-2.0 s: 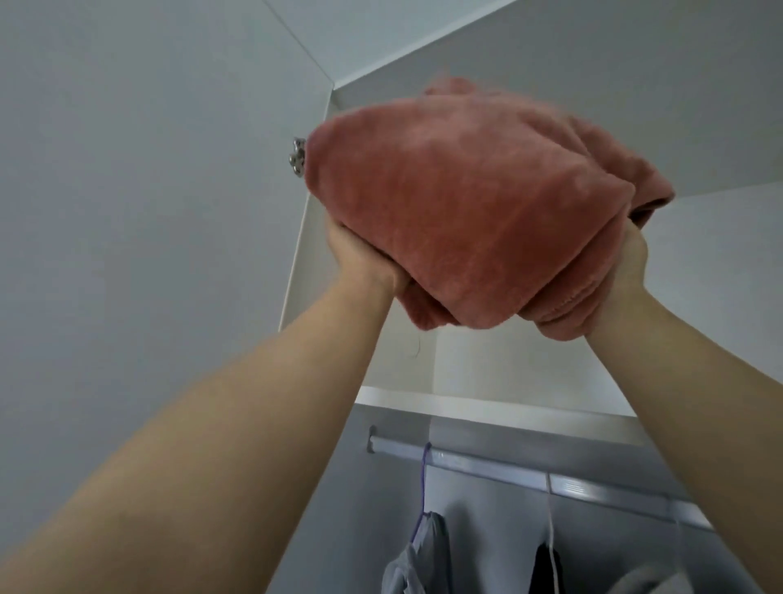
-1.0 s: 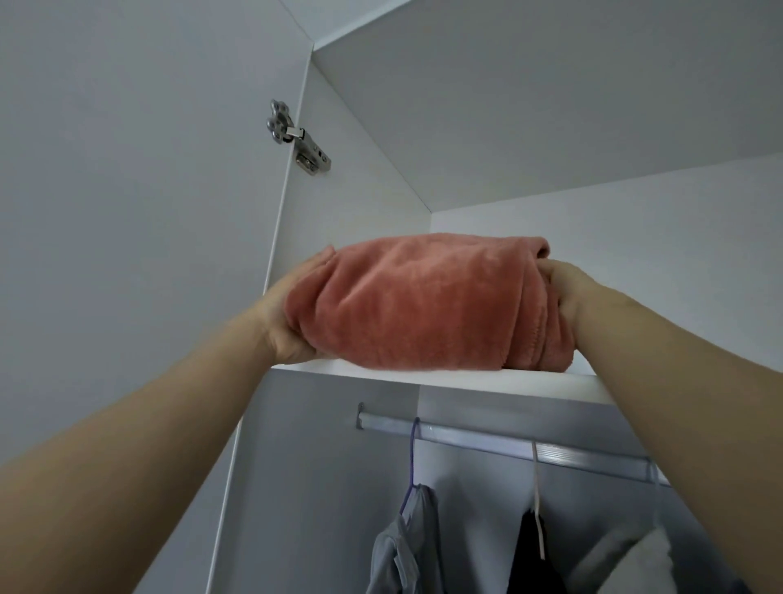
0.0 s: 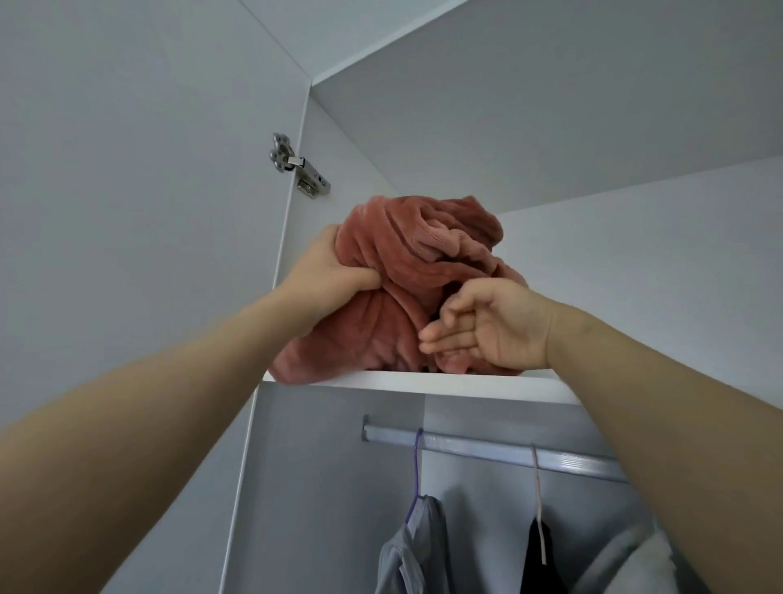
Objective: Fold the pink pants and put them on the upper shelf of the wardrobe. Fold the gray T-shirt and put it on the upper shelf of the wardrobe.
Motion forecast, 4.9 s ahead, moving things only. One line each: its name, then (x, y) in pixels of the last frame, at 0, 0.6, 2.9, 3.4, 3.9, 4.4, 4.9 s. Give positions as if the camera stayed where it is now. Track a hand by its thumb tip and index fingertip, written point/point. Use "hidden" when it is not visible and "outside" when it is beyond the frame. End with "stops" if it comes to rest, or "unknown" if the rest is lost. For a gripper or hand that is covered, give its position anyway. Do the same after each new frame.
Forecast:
pink fleece pants: (406, 294) (415, 304) (400, 334) (388, 333) (394, 324) (394, 324) hidden
left hand: (380, 274)/(367, 234) (410, 298)/(410, 247) (376, 304)/(379, 306) (358, 316)/(362, 328) (319, 352)/(322, 345) (116, 556)/(126, 547) unknown

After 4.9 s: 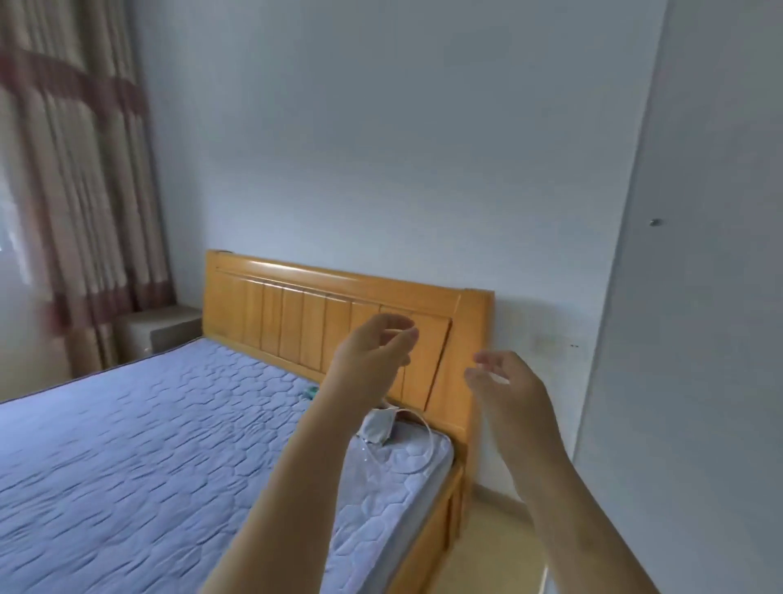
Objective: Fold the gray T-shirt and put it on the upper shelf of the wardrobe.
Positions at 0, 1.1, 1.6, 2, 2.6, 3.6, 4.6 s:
left hand: (418, 328)/(423, 324) outside unknown
right hand: (466, 363)/(465, 347) outside unknown

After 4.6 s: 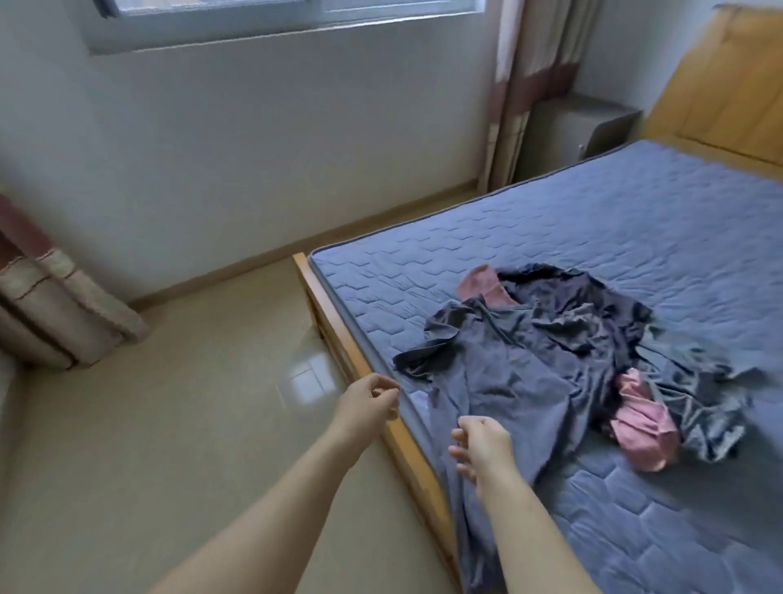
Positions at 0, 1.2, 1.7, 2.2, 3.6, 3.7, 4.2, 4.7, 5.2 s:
gray printed T-shirt: (508, 386) (505, 314) (523, 336) (541, 325) (675, 361) (686, 343) outside (776, 334) (734, 303)
left hand: (394, 392)/(404, 392) (475, 285)/(476, 284) (481, 312)/(477, 315) (576, 304)/(567, 308) (735, 311)/(724, 319) (739, 274)/(744, 289) outside (751, 226)/(759, 224) (652, 181)/(659, 184)
right hand: (461, 424)/(457, 423) (525, 301)/(523, 296) (528, 327)/(525, 319) (578, 325)/(573, 321) (762, 344)/(734, 328) outside outside outside outside

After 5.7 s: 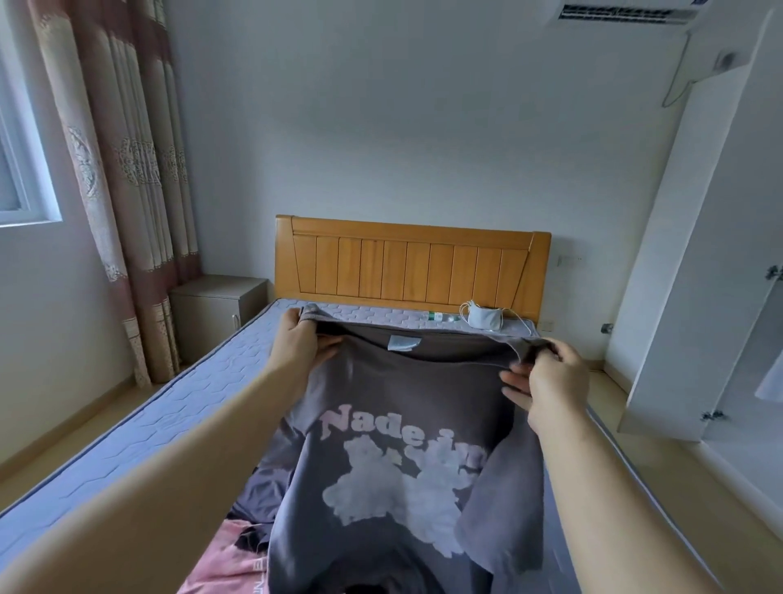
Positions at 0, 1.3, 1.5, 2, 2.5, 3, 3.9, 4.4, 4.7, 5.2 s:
gray printed T-shirt: (404, 472) outside outside outside outside outside outside outside outside outside
left hand: (307, 319)/(318, 310) (480, 339)/(491, 343) (517, 377)/(527, 380) (533, 498)/(516, 474) (461, 531)/(444, 524) (456, 509)/(452, 510) (445, 473)/(440, 467) (534, 567)/(513, 530) (508, 533)/(498, 532) (492, 543)/(486, 552)
right hand: (548, 352)/(535, 334) outside outside (618, 516)/(632, 494) (552, 591)/(558, 572) outside outside outside outside (533, 527)/(532, 528)

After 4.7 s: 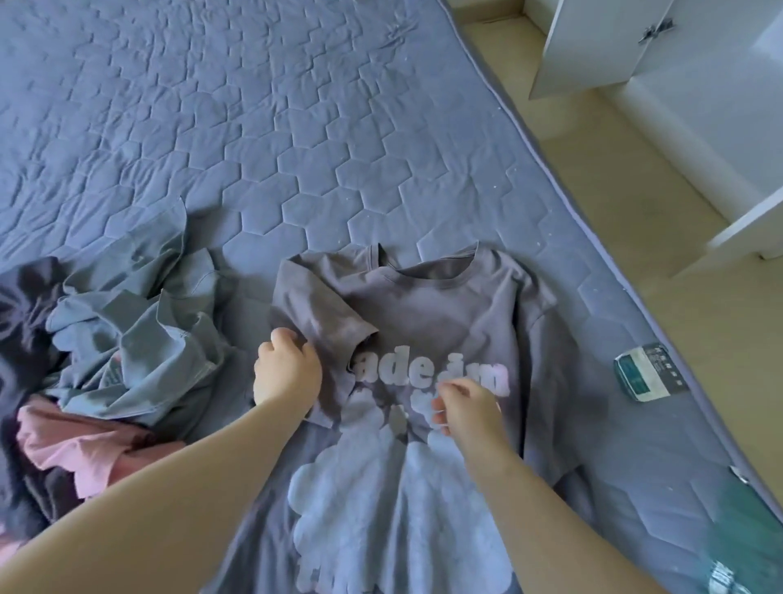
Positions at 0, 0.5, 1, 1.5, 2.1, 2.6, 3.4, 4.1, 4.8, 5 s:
gray printed T-shirt: (404, 435) (373, 421) (382, 426) (415, 445) (436, 439) (413, 442) (434, 436) (429, 436) (426, 459) (444, 456)
left hand: (302, 341)/(291, 340) (280, 361)/(280, 371) (292, 377)/(283, 325) (446, 441)/(454, 394) (441, 340)/(419, 316) (425, 348)/(410, 319) (433, 340)/(430, 320) (427, 336)/(426, 300) (539, 392)/(555, 365) (555, 384)/(567, 370)
right hand: (443, 388)/(431, 393) (351, 309)/(354, 309) (421, 363)/(428, 355) (552, 424)/(582, 457) (577, 284)/(582, 257) (504, 442)/(504, 397) (585, 417)/(578, 402) (555, 342)/(550, 357) (568, 481)/(568, 469) (563, 489)/(569, 459)

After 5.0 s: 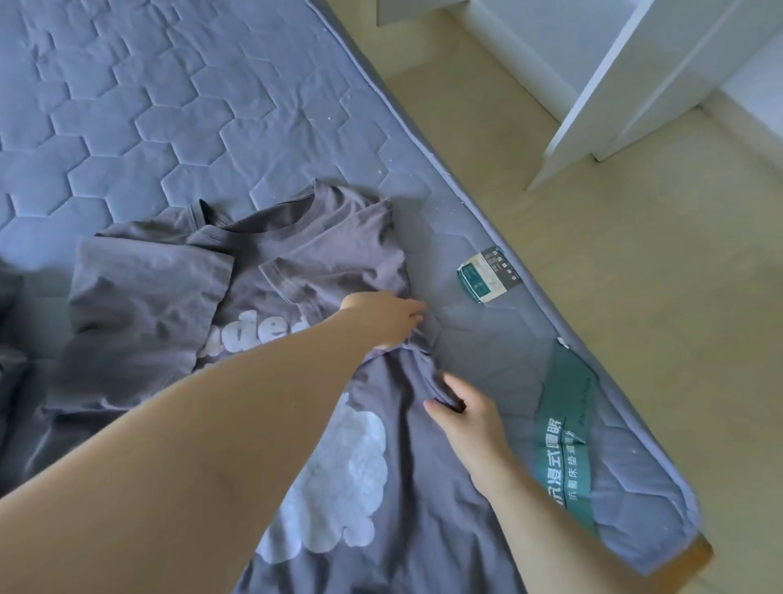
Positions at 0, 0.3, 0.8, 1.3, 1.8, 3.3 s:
gray printed T-shirt: (312, 404) (318, 410) (169, 425) (113, 482) (133, 550) outside
left hand: (408, 306)/(422, 290) (403, 278)/(372, 310) (134, 296)/(144, 287) (81, 408)/(61, 347) (106, 540)/(91, 574) outside
right hand: (425, 400)/(431, 371) (399, 415)/(392, 397) (122, 466)/(98, 427) (92, 569)/(122, 542) outside outside

